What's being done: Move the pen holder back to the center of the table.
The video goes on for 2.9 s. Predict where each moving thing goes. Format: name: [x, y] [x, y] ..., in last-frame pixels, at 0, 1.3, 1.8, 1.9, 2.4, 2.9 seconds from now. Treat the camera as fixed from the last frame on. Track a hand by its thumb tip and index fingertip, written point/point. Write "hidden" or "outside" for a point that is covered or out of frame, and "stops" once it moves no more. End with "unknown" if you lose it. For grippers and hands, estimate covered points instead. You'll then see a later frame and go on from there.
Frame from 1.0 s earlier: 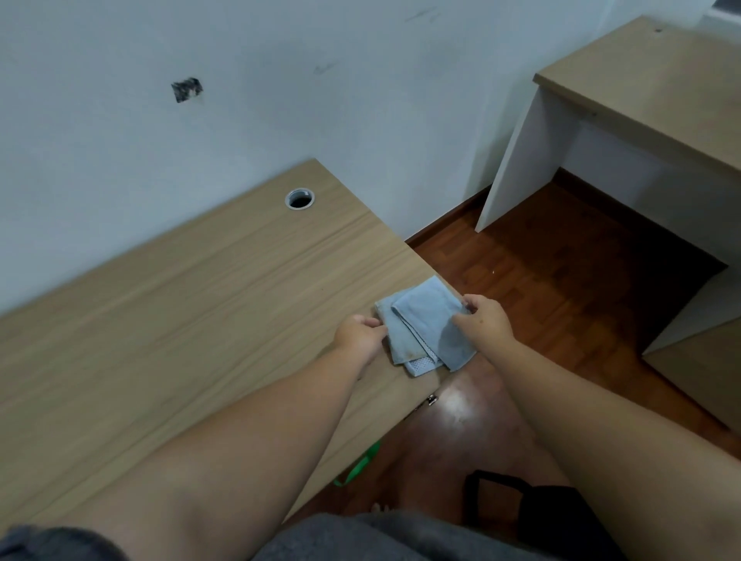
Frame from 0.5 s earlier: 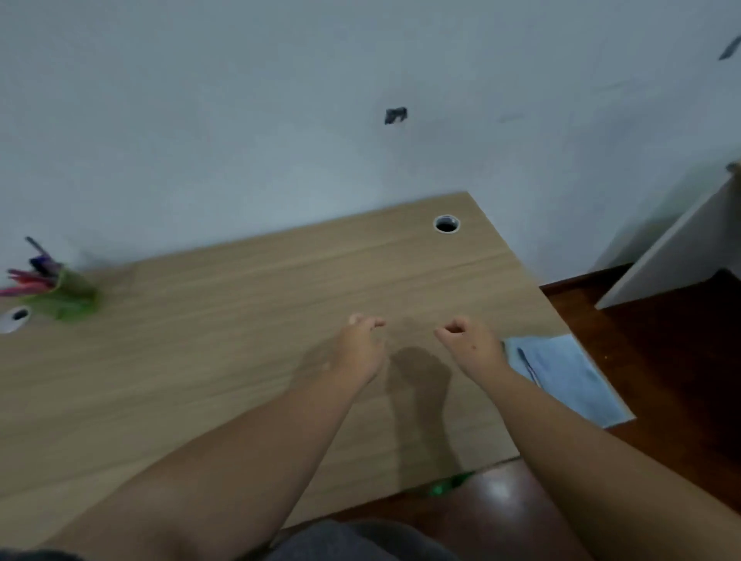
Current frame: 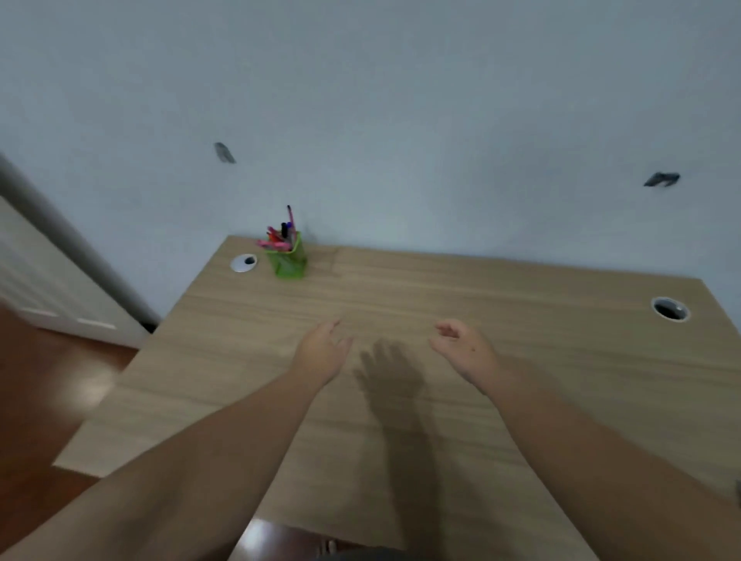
green pen holder with pens: [287, 256] [285, 255] [292, 260] [299, 260] [358, 292] [397, 344]
left hand: [348, 336]/[336, 321] [262, 266]/[270, 245] [271, 269]/[282, 253] [275, 269]/[288, 251] [323, 306]/[343, 280] [362, 363]/[384, 333]
right hand: [429, 343]/[434, 330] [281, 262]/[293, 237] [282, 266]/[296, 242] [289, 268]/[305, 243] [351, 306]/[367, 271] [395, 361]/[410, 322]

